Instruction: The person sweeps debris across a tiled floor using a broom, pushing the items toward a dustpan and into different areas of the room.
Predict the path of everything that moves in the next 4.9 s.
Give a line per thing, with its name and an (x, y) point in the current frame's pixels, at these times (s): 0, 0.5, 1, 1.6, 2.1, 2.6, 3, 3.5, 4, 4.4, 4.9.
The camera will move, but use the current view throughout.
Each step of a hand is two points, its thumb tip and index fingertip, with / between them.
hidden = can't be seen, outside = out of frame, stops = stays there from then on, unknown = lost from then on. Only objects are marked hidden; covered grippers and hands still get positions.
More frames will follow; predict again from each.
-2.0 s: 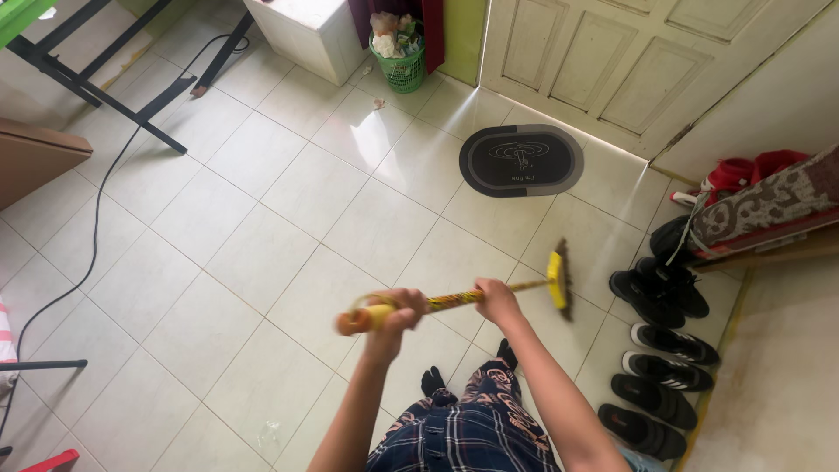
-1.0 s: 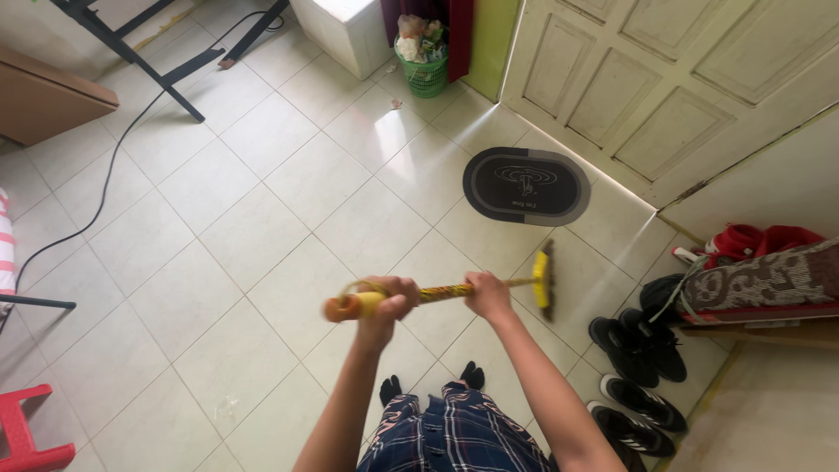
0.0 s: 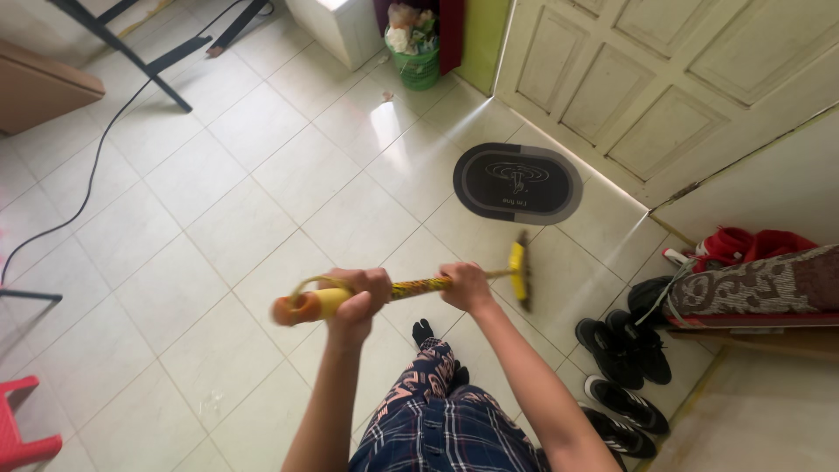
yellow broom with patterned handle: (435, 283) (465, 275) (453, 213) (486, 204) (556, 186) (605, 197) (628, 186) (621, 207) (590, 222) (587, 268) (650, 264)
left hand: (367, 298)/(356, 308) (426, 270)/(407, 282) (401, 172)/(384, 192) (470, 174)/(450, 184) (532, 144)/(514, 168) (639, 169)/(606, 187) (628, 158)/(610, 184) (661, 186)/(642, 204) (574, 214)/(556, 236) (626, 279)/(597, 294) (704, 273)/(670, 296)
right hand: (442, 279)/(443, 283) (467, 275)/(470, 279) (461, 227)/(459, 231) (483, 220)/(485, 223) (545, 210)/(544, 208) (572, 212)/(579, 220) (608, 208)/(607, 210) (589, 222)/(601, 228) (572, 235)/(574, 241) (561, 269)/(569, 273) (602, 265)/(610, 271)

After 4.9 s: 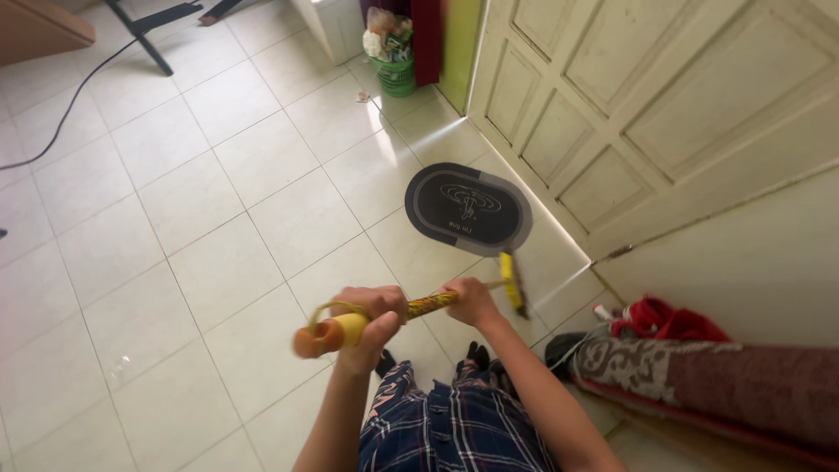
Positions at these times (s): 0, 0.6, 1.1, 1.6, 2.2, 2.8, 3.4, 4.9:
yellow broom with patterned handle: (443, 299) (508, 299) (537, 289) (469, 301) (313, 330) (248, 305) (199, 268) (167, 160)
left hand: (395, 316)/(373, 332) (530, 324)/(500, 339) (537, 308)/(518, 324) (467, 323)/(432, 336) (233, 386)/(213, 394) (111, 341)/(113, 358) (97, 296)/(84, 311) (26, 133)/(25, 151)
right hand: (443, 292)/(450, 299) (494, 301)/(500, 301) (533, 293)/(536, 291) (459, 301)/(467, 306) (327, 321)/(338, 324) (285, 295)/(295, 300) (232, 271)/(247, 271) (215, 175)/(227, 184)

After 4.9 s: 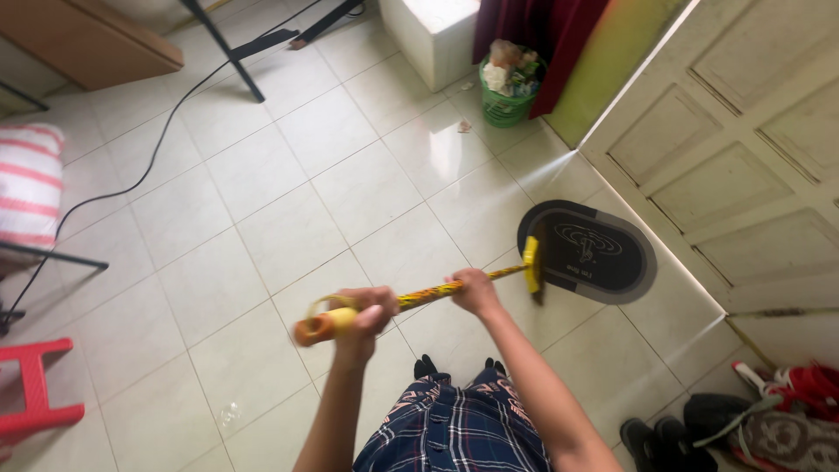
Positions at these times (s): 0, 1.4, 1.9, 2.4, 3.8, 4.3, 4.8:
yellow broom with patterned handle: (446, 288) (605, 221) (621, 191) (645, 128) (700, 125) (700, 95) (656, 126)
left hand: (378, 309)/(364, 324) (591, 209)/(572, 228) (614, 140)/(593, 158) (644, 48)/(616, 71) (741, 62)/(718, 75) (755, 31)/(727, 58) (741, 72)/(709, 92)
right hand: (447, 278)/(460, 288) (576, 231)/(593, 239) (596, 217)/(601, 222) (612, 156)/(617, 170) (660, 161)/(663, 167) (643, 131)/(655, 139) (601, 161)/(613, 166)

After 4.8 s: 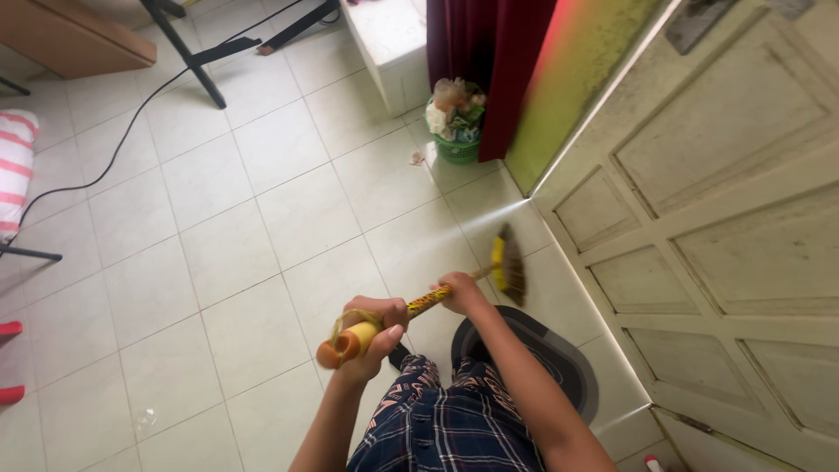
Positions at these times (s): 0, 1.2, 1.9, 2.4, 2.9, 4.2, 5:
yellow broom with patterned handle: (437, 295) (317, 293) (386, 270) (390, 221) (393, 231) (267, 229) (256, 154)
left hand: (401, 333)/(379, 341) (236, 357)/(220, 361) (330, 290)/(317, 306) (325, 234)/(323, 257) (359, 240)/(348, 262) (160, 267)/(160, 283) (166, 139)/(164, 158)
right hand: (433, 286)/(446, 294) (339, 277)/(355, 282) (406, 267)/(416, 266) (412, 227)/(403, 223) (409, 244)/(402, 242) (309, 239)/(302, 234) (293, 182)/(288, 179)

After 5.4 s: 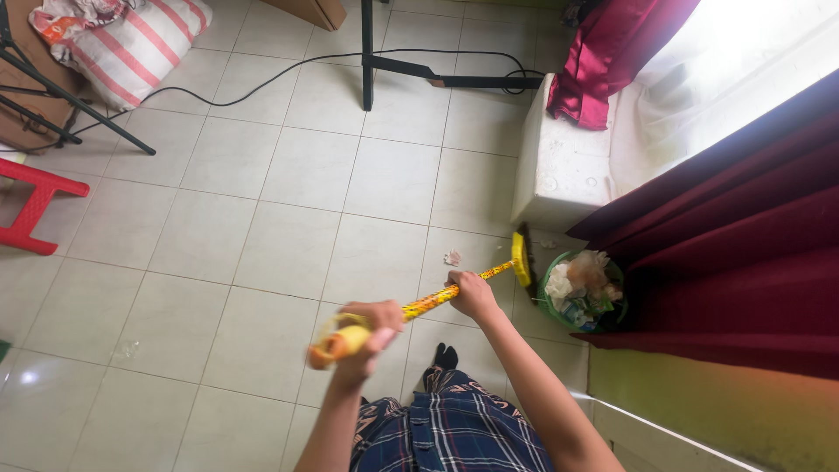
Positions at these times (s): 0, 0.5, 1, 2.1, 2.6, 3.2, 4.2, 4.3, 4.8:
yellow broom with patterned handle: (446, 294) (449, 265) (480, 263) (441, 276) (448, 283) (371, 304) (347, 332) (368, 335) (320, 348)
left hand: (388, 335)/(374, 341) (394, 296)/(385, 313) (451, 274)/(443, 293) (419, 320)/(400, 325) (403, 320)/(391, 326) (266, 370)/(251, 376) (223, 388)/(219, 395) (270, 377)/(264, 387) (221, 418)/(210, 420)
right hand: (449, 288)/(451, 285) (452, 269)/(447, 265) (486, 268)/(481, 265) (438, 283)/(432, 276) (457, 286)/(451, 282) (386, 304)/(383, 296) (374, 323)/(371, 316) (398, 326)/(394, 320) (351, 335)/(346, 329)

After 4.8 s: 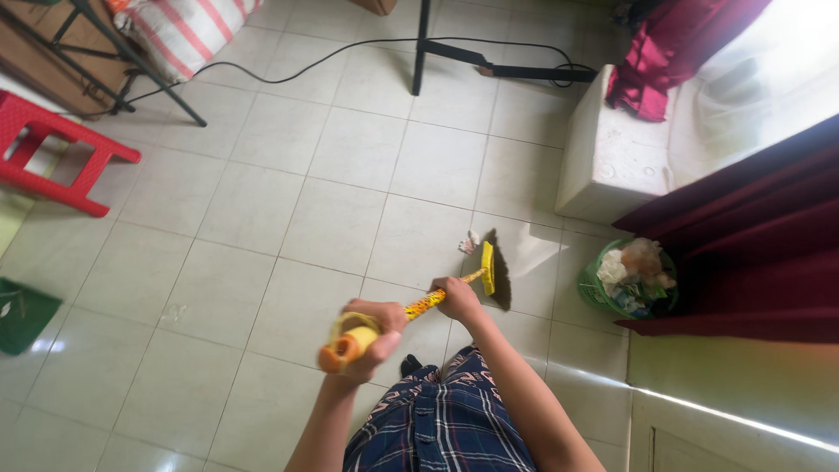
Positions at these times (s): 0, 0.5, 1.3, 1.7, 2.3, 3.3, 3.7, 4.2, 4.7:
yellow broom with patterned handle: (433, 299) (458, 294) (427, 255) (476, 260) (410, 201) (338, 155) (377, 198) (333, 145) (423, 200)
left hand: (392, 338)/(376, 342) (406, 315)/(391, 321) (350, 254)/(334, 264) (454, 257)/(436, 263) (342, 178)/(326, 185) (211, 93)/(204, 97) (292, 159)/(277, 151) (221, 97)/(214, 97) (351, 172)/(341, 170)
right hand: (438, 298)/(433, 292) (465, 292)/(469, 292) (433, 260)/(435, 260) (474, 268)/(482, 268) (421, 216)/(425, 213) (359, 171)/(363, 184) (394, 224)/(398, 223) (352, 171)/(357, 174) (436, 217)/(445, 223)

